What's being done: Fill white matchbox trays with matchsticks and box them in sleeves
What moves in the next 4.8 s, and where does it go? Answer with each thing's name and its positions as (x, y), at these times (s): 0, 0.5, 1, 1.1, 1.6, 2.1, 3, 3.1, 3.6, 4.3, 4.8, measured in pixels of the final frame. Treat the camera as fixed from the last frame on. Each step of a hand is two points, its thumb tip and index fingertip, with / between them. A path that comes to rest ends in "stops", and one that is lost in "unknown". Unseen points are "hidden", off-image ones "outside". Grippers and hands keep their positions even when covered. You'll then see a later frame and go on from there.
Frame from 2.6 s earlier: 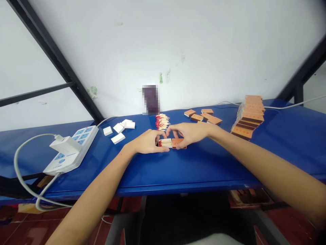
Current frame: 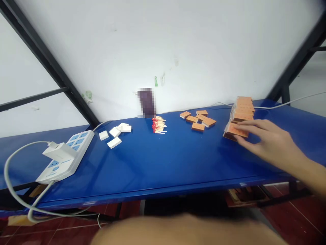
white matchbox tray: (114, 142) (114, 142) (114, 142) (119, 143) (142, 144) (166, 146) (165, 153) stops
right hand: (238, 136)/(234, 129) (236, 137)/(229, 131) (226, 142)/(219, 135) (212, 144)/(204, 137) (185, 135)/(182, 130) (162, 115)/(160, 118) (157, 121)/(157, 122) (157, 119)/(157, 122) (162, 130)/(161, 131) (166, 135)/(165, 135) (166, 136)/(166, 137)

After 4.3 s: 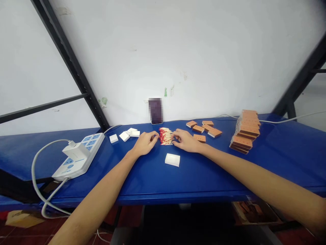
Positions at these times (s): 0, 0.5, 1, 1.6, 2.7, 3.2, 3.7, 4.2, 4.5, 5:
left hand: (158, 137)/(160, 139) (155, 136)/(157, 138) (160, 140)/(157, 146) (161, 139)/(164, 141) (150, 132)/(151, 141) (153, 137)/(151, 144) (160, 146)/(161, 147) (163, 146)/(162, 148) (163, 141)/(163, 143) (162, 142)/(162, 143)
right hand: (174, 142)/(173, 141) (174, 142)/(174, 143) (174, 145)/(174, 146) (176, 146)/(176, 147) (176, 146)/(175, 147) (175, 146)/(175, 147) (175, 147)/(172, 148) (176, 147)/(177, 148) (174, 147)/(175, 148) (174, 147)/(172, 148)

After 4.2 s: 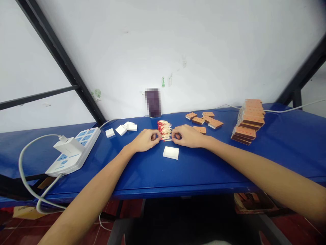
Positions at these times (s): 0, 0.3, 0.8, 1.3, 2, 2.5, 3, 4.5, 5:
left hand: (160, 139)/(160, 141) (160, 134)/(161, 136) (160, 134)/(159, 136) (157, 128)/(156, 134) (150, 129)/(152, 132) (157, 138)/(160, 140) (157, 141)/(165, 139) (159, 140)/(163, 141) (159, 140)/(162, 140)
right hand: (175, 139)/(176, 141) (172, 139)/(173, 141) (172, 140)/(170, 141) (174, 138)/(172, 139) (176, 137)/(170, 138) (176, 136)/(173, 139) (175, 137)/(172, 140) (174, 140)/(165, 141) (174, 140)/(165, 141)

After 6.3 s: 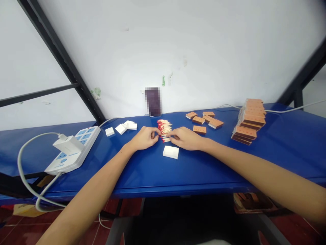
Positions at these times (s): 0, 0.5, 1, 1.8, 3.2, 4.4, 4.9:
left hand: (157, 137)/(160, 137) (156, 138)/(162, 137) (156, 138)/(164, 136) (158, 139)/(165, 136) (161, 138)/(164, 139) (166, 141)/(164, 140) (166, 140)/(164, 140)

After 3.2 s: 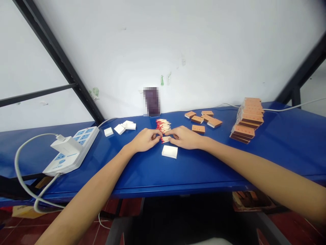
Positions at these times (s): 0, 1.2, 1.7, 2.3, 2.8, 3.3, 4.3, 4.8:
left hand: (159, 138)/(162, 139) (164, 141)/(163, 140) stops

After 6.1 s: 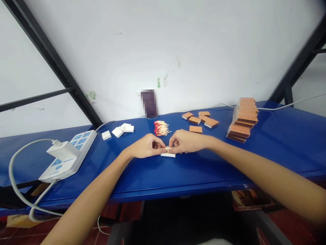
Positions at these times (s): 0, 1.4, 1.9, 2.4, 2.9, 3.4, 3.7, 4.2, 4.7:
white matchbox tray: (168, 152) (168, 153) (169, 150) (166, 141) (166, 140) (167, 146) stops
left hand: (167, 152)/(166, 153) (167, 152)/(166, 150) (165, 152)/(166, 150) (162, 147)/(164, 143) (162, 147)/(164, 143) (164, 151)/(164, 146) (165, 148)/(163, 145) (157, 139)/(160, 136) (163, 135)/(159, 137)
right hand: (169, 154)/(174, 155) (170, 152)/(169, 155) (169, 150)/(169, 153) (173, 142)/(169, 144) (173, 142)/(170, 144) (174, 134)/(169, 133) (173, 133)/(169, 131) (171, 136)/(172, 137) (170, 133)/(167, 130)

